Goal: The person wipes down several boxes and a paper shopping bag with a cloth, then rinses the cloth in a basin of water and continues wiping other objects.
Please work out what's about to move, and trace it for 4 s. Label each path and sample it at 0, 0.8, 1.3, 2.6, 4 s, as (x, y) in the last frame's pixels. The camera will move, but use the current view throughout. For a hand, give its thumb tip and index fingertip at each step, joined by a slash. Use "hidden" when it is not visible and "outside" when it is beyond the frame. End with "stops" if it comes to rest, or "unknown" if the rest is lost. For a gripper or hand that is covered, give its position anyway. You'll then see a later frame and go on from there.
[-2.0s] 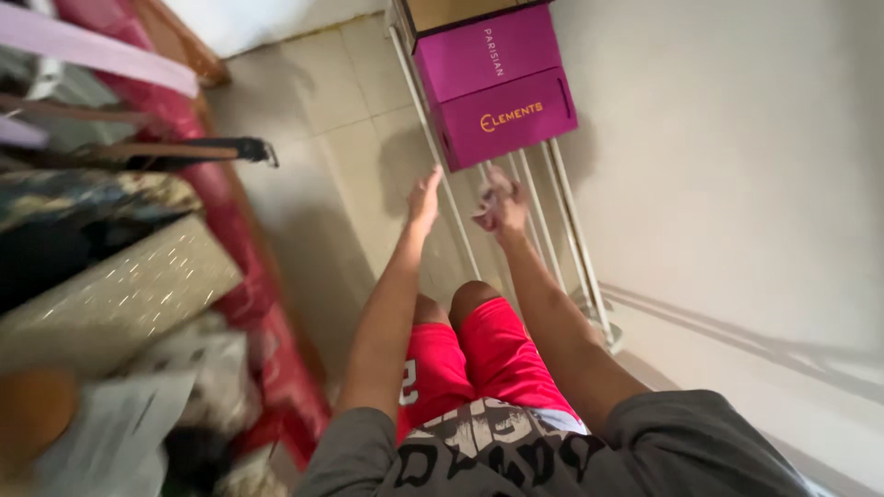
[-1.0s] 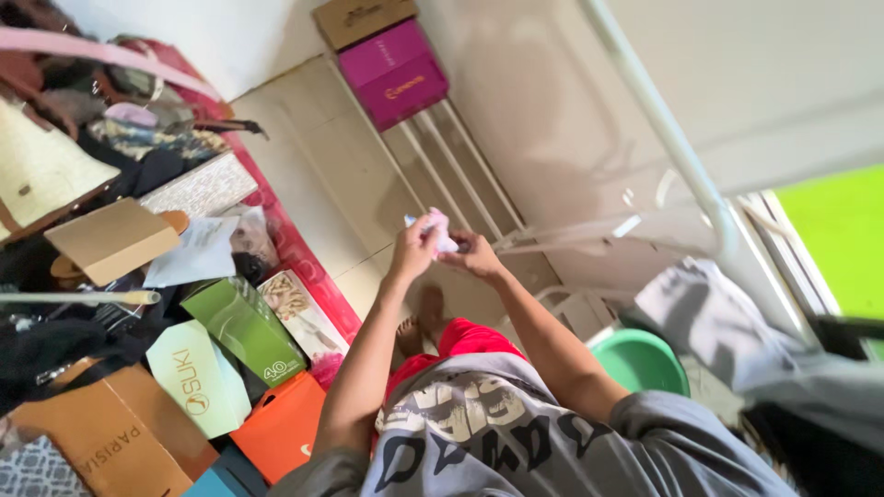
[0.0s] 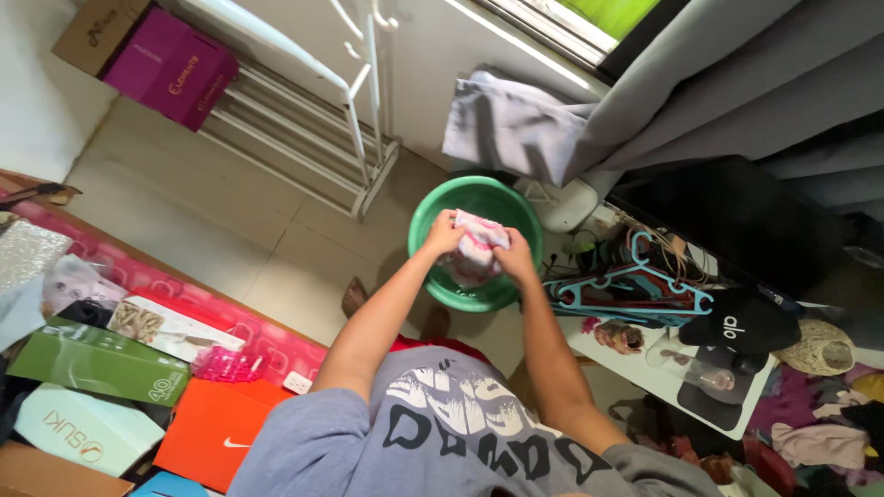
white cloth with blue and pink flowers: (478, 242) (451, 244) (446, 258) (435, 241) (434, 226)
left hand: (469, 223)/(462, 211) (449, 243)/(451, 220) (448, 258)/(458, 225) (444, 266)/(432, 218) (432, 213)/(427, 212)
right hand: (491, 246)/(492, 229) (449, 248)/(453, 217) (457, 246)/(456, 238) (440, 220)/(415, 227) (441, 200)/(424, 204)

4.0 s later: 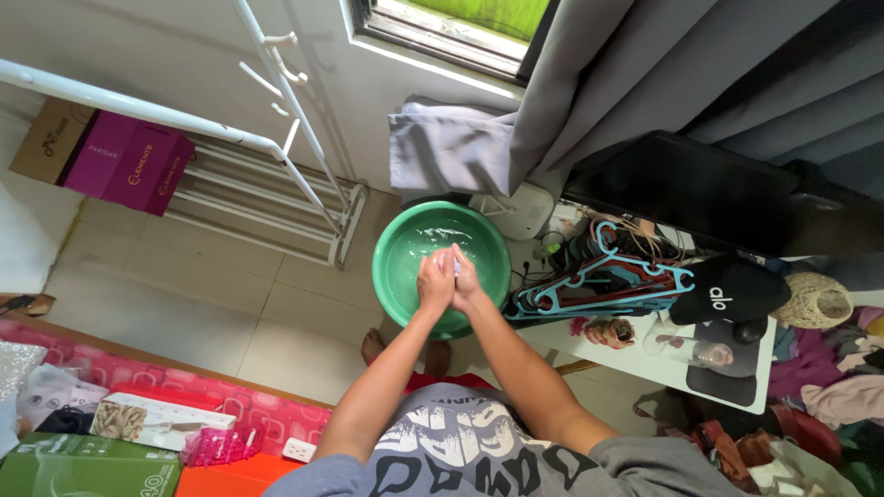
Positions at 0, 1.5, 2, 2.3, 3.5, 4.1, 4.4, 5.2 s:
white cloth with blue and pink flowers: (453, 266) (453, 271) (459, 260) (455, 267) (443, 250) (445, 258) (445, 265) (437, 259)
left hand: (449, 254)/(445, 253) (446, 244)/(458, 267) (435, 241)/(450, 255) (469, 280)/(459, 249) (459, 251)/(446, 255) (467, 254)/(461, 267) (447, 244)/(450, 262) (425, 230)/(429, 257)
right hand: (456, 240)/(440, 246) (450, 251)/(436, 264) (472, 247)/(446, 251) (466, 246)/(450, 270) (459, 241)/(440, 266) (444, 250)/(438, 275) (436, 249)/(425, 254) (431, 250)/(426, 250)

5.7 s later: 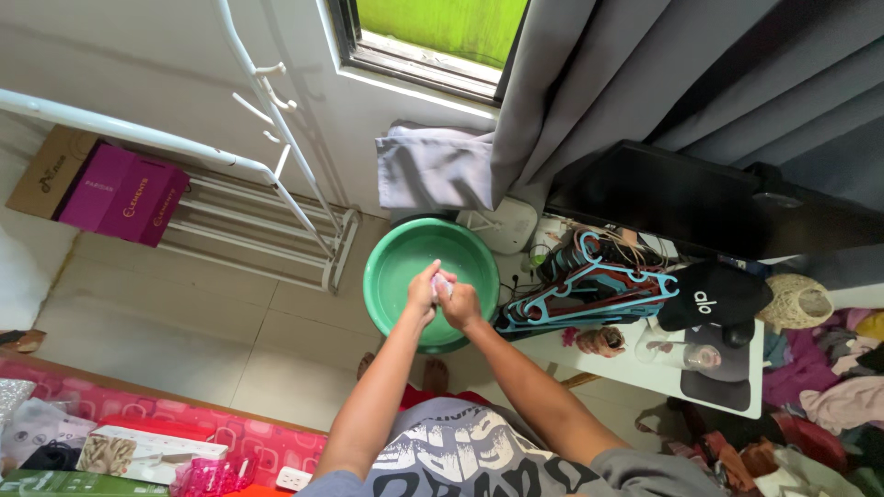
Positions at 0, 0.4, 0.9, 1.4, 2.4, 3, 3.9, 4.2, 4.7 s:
white cloth with blue and pink flowers: (442, 286) (468, 283) (461, 285) (461, 295) (473, 271) (472, 273) (469, 313) (451, 311) (407, 351)
left hand: (435, 263)/(446, 279) (440, 298)/(432, 287) (455, 302)/(449, 292) (448, 294)/(439, 301) (460, 303)/(452, 302) (464, 307)/(455, 293) (460, 312)/(461, 306) (423, 306)/(429, 298) (405, 358)/(415, 355)
right hand: (436, 283)/(436, 293) (464, 289)/(468, 265) (452, 291)/(454, 288) (461, 283)/(467, 270) (481, 274)/(482, 259) (491, 284)/(487, 269) (461, 297)/(457, 303) (451, 321)/(449, 306) (386, 348)/(389, 352)

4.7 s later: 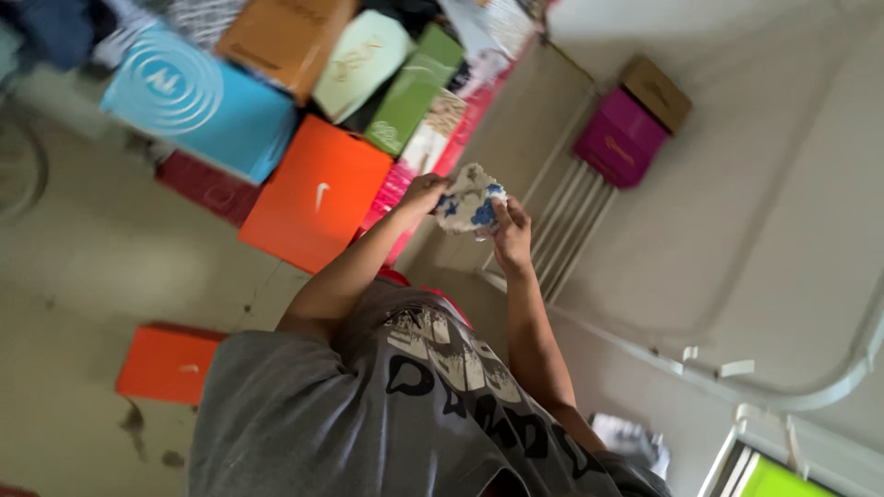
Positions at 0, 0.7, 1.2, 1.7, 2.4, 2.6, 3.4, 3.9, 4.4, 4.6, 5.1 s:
white cloth with blue and pink flowers: (470, 200) (439, 205) (445, 200) (466, 200) (428, 164) (433, 143) (449, 78) (544, 40) (454, 56) (484, 57) (483, 9)
tan Parisian box with black cord handle: (286, 34) (286, 34) (286, 34) (273, 19) (295, 41) (279, 78) (270, 28) outside (449, 13) (466, 10) outside
left hand: (449, 181)/(449, 192) (322, 250)/(322, 262) (344, 189)/(353, 203) (322, 104)/(332, 110) (342, 134)/(340, 148) (317, 146)/(293, 158) outside (359, 58)/(355, 4) (417, 67)/(424, 48) (420, 58)/(446, 49) (446, 66)/(446, 27)
right hand: (497, 199)/(488, 196) (442, 183)/(436, 184) (445, 179)/(441, 181) (469, 182)/(465, 186) (430, 146)/(426, 142) (442, 122)/(441, 112) (420, 106)/(419, 49) (550, 43)/(554, 24) (486, 31)/outside (429, 97)/(429, 16) (448, 42)/outside

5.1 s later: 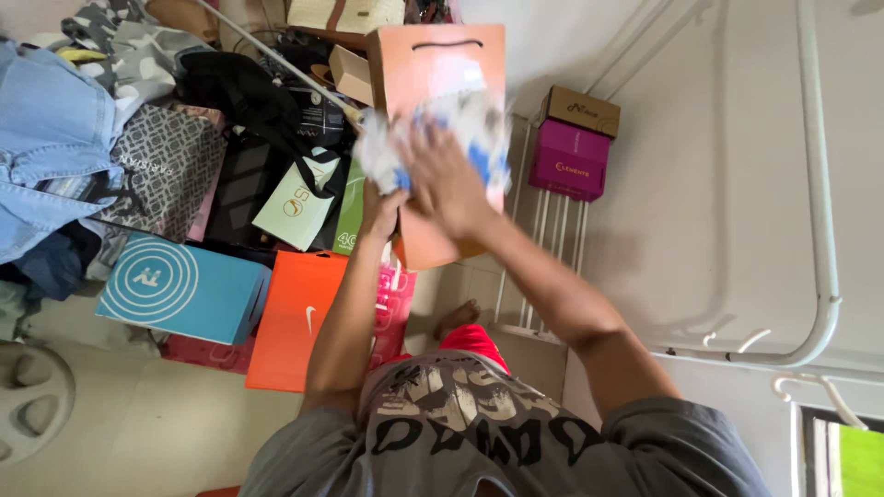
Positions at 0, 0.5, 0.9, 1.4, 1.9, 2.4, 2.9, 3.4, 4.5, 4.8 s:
white cloth with blue and pink flowers: (435, 145) (422, 125) (432, 113) (483, 163) (476, 141) (520, 101) (534, 90) (517, 118) (558, 54) (505, 170)
tan Parisian box with black cord handle: (441, 144) (445, 151) (464, 147) (457, 139) (450, 145) (466, 153) (469, 147) (472, 149) (479, 131) (453, 118)
left hand: (415, 188)/(404, 158) (425, 199)/(405, 150) (449, 195)/(421, 147) (432, 194)/(403, 137) (420, 200)/(402, 141) (434, 202)/(418, 143) (441, 202)/(424, 142) (439, 198)/(417, 136) (437, 186)/(426, 119) (416, 172)/(415, 118)
right hand: (416, 175)/(400, 129) (416, 155)/(408, 101) (397, 138)/(394, 94) (435, 206)/(443, 172) (445, 188)/(452, 142) (488, 112)/(483, 92) (487, 120)/(496, 92) (491, 136)/(488, 110) (549, 89)/(585, 44) (489, 201)/(491, 164)

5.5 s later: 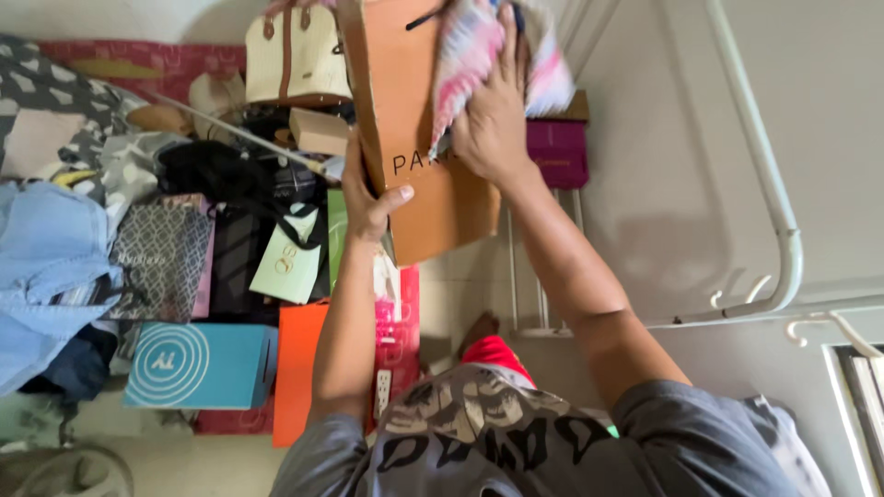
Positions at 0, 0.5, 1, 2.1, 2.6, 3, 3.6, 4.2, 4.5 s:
white cloth with blue and pink flowers: (495, 66) (501, 69) (485, 103) (463, 184) (439, 217) (423, 138) (466, 178) (439, 131) (411, 234)
tan Parisian box with black cord handle: (424, 124) (434, 115) (398, 99) (411, 111) (395, 128) (416, 161) (429, 181) (444, 207) (402, 193)
left hand: (402, 184)/(366, 115) (417, 171)/(382, 99) (390, 152)/(345, 99) (364, 165)/(383, 128) (366, 177)/(385, 146) (384, 188)/(403, 162) (394, 209)/(414, 187) (402, 210)/(421, 195) (362, 208)/(392, 195)
right hand: (455, 114)/(448, 89) (472, 114)/(468, 96) (459, 133)/(466, 91) (446, 194)/(441, 144) (418, 250)/(407, 184) (407, 184)/(411, 119) (428, 222)/(451, 151) (427, 158)/(460, 74) (406, 290)/(387, 236)

